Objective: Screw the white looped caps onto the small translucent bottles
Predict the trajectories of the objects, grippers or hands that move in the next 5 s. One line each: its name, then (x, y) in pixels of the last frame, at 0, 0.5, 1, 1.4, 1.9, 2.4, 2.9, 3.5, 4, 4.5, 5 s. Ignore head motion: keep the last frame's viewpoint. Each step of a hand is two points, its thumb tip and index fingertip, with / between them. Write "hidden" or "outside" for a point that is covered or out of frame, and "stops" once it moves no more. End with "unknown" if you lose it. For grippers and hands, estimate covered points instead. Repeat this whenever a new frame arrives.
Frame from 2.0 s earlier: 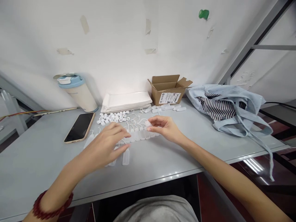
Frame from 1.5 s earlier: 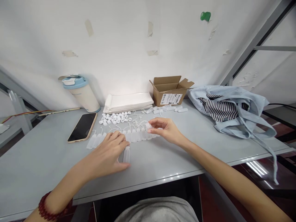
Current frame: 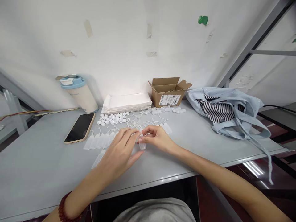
small translucent bottle with looped cap: (142, 143) (135, 149) (125, 156) stops
small translucent bottle: (181, 111) (181, 111) (181, 111) (181, 111) (181, 111) (179, 110) (178, 110) (178, 111) (179, 111) (177, 110) (145, 128)
white looped cap: hidden hidden hidden hidden hidden hidden hidden hidden (124, 112) (120, 109) (139, 121)
left hand: (141, 148)/(143, 135) (133, 154)/(136, 142) (123, 163)/(128, 150) (123, 163)/(129, 153) (123, 164)/(129, 152) (126, 134)/(127, 134) (128, 123)/(135, 125) (123, 127)/(137, 125) (122, 115)/(126, 111) (122, 109)/(120, 109) (142, 121)/(139, 121)
right hand: (137, 142)/(141, 135) (136, 151)/(138, 143) (140, 135)/(143, 133) (146, 125)/(148, 126) (150, 121)/(151, 123) (163, 108)/(163, 111) (177, 111)/(173, 108) (181, 113)/(175, 109) (184, 113)/(178, 109) (181, 113)/(177, 106) (148, 133)/(145, 120)

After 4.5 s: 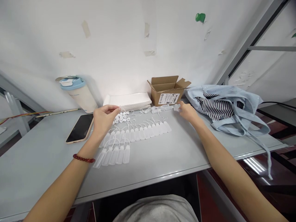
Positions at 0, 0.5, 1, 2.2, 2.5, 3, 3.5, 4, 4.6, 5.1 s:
small translucent bottle: (177, 108) (145, 127) (147, 125) (149, 124) (148, 127) (133, 150) (132, 154) stops
white looped cap: (120, 109) (139, 120) (144, 123) (149, 118) (147, 120) (134, 141) (133, 146) hidden hidden hidden
left hand: (121, 108)/(119, 108) (141, 120)/(139, 120) (144, 124)/(147, 124) (150, 130)/(152, 119) (150, 133)/(151, 122) (132, 154)/(136, 142) (129, 159)/(135, 148) stops
right hand: (180, 111)/(176, 104) (148, 132)/(144, 119) (147, 129)/(145, 121) (149, 122)/(148, 117) (148, 125)/(147, 121) (152, 118)/(152, 119) (153, 116)/(154, 118) (153, 116)/(154, 118) (154, 115)/(155, 118) (156, 113)/(157, 115)

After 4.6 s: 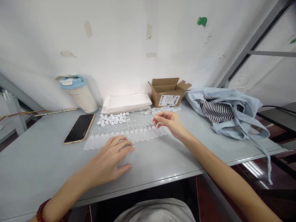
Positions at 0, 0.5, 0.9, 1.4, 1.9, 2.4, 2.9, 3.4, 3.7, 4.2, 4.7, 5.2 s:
small translucent bottle: (177, 109) (177, 109) (176, 110) (175, 110) (176, 110) (171, 109) (148, 126) (149, 129) (151, 138) (152, 132) (149, 129) (149, 129)
white looped cap: hidden hidden hidden hidden (127, 113) (125, 108) (143, 122) (146, 126) (147, 130) (151, 123) (149, 122) (149, 121)
left hand: (128, 162)/(134, 152) (130, 161)/(134, 150) (130, 120)/(133, 122) (129, 120)/(135, 118) (127, 113)/(127, 112) (125, 109)/(124, 107) (143, 122)/(144, 123) (145, 127)/(148, 129) (145, 128)/(148, 131) (152, 138)/(155, 124) (147, 134)/(152, 122) (147, 133)/(151, 122)
right hand: (155, 117)/(156, 119) (157, 115)/(157, 117) (173, 108)/(171, 108) (176, 112)/(171, 109) (179, 113)/(174, 111) (171, 110)/(169, 108) (149, 129)/(149, 118) (147, 132)/(147, 121) (147, 133)/(147, 121) (152, 124)/(153, 117) (151, 121)/(150, 121) (150, 121)/(149, 122)

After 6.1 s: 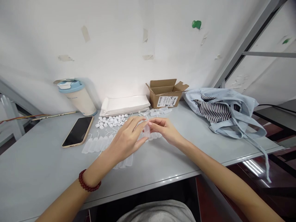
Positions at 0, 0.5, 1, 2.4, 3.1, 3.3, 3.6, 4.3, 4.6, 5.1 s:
small translucent bottle: (147, 131) (138, 149) (135, 158) stops
white looped cap: (147, 122) (139, 137) hidden hidden hidden hidden hidden (135, 148) stops
left hand: (146, 134)/(150, 124) (137, 153)/(142, 139) (133, 161)/(139, 151) (134, 162)/(140, 153) (134, 161)/(138, 153) (135, 161)/(138, 153) (135, 162)/(138, 153) (133, 148)/(135, 145) (124, 119)/(127, 120) (124, 123)/(128, 125)
right hand: (148, 123)/(144, 124) (145, 135)/(142, 138) (150, 123)/(149, 127) (157, 114)/(158, 118) (157, 114)/(158, 118) (157, 114)/(158, 118) (157, 114)/(158, 118) (159, 112)/(160, 116) (166, 111)/(164, 111) (167, 113)/(162, 112)

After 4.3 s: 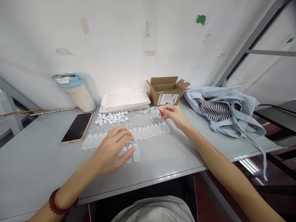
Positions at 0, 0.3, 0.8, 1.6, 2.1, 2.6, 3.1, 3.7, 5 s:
small translucent bottle: hidden hidden (168, 110) (168, 110) (165, 108) (146, 123) (147, 124) (147, 127) (151, 126)
white looped cap: hidden hidden (126, 113) (119, 106) (129, 113) (140, 123) (143, 122) (144, 125) (151, 119)
left hand: (132, 145)/(135, 142) (124, 115)/(127, 117) (124, 120)/(128, 122) (119, 106)/(123, 105) (130, 114)/(130, 114) (141, 121)/(141, 121) (145, 122)/(144, 121) (147, 127)/(150, 125) (150, 133)/(152, 122)
right hand: (160, 109)/(160, 113) (167, 108)/(165, 109) (167, 111)/(163, 110) (171, 112)/(166, 109) (168, 112)/(164, 107) (151, 124)/(153, 123) (149, 127)/(149, 121) (147, 133)/(146, 122) (152, 117)/(149, 122)

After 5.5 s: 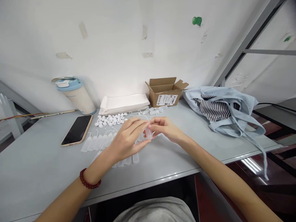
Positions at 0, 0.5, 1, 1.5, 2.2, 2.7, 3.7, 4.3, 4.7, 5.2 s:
small translucent bottle: (149, 133) (143, 152) stops
white looped cap: (148, 125) (142, 144) hidden hidden hidden (139, 145) stops
small translucent bottle: hidden hidden hidden hidden hidden hidden (162, 110) (161, 110) (159, 115) (143, 124)
white looped cap: hidden hidden hidden hidden hidden hidden hidden (126, 111) (130, 122) (134, 122)
left hand: (148, 139)/(153, 125) (142, 157)/(145, 144) (141, 159)/(143, 148) (140, 158)/(142, 148) (140, 160)/(141, 149) (139, 150)/(139, 138) (137, 113)/(138, 116) (126, 112)/(125, 111) (133, 122)/(131, 121) (137, 123)/(136, 124)
right hand: (147, 127)/(145, 129) (143, 151)/(142, 152) (143, 157)/(142, 153) (143, 158)/(141, 152) (143, 159)/(145, 154) (151, 140)/(150, 140) (165, 113)/(160, 109) (164, 114)/(158, 113) (160, 112)/(160, 112) (146, 126)/(151, 125)

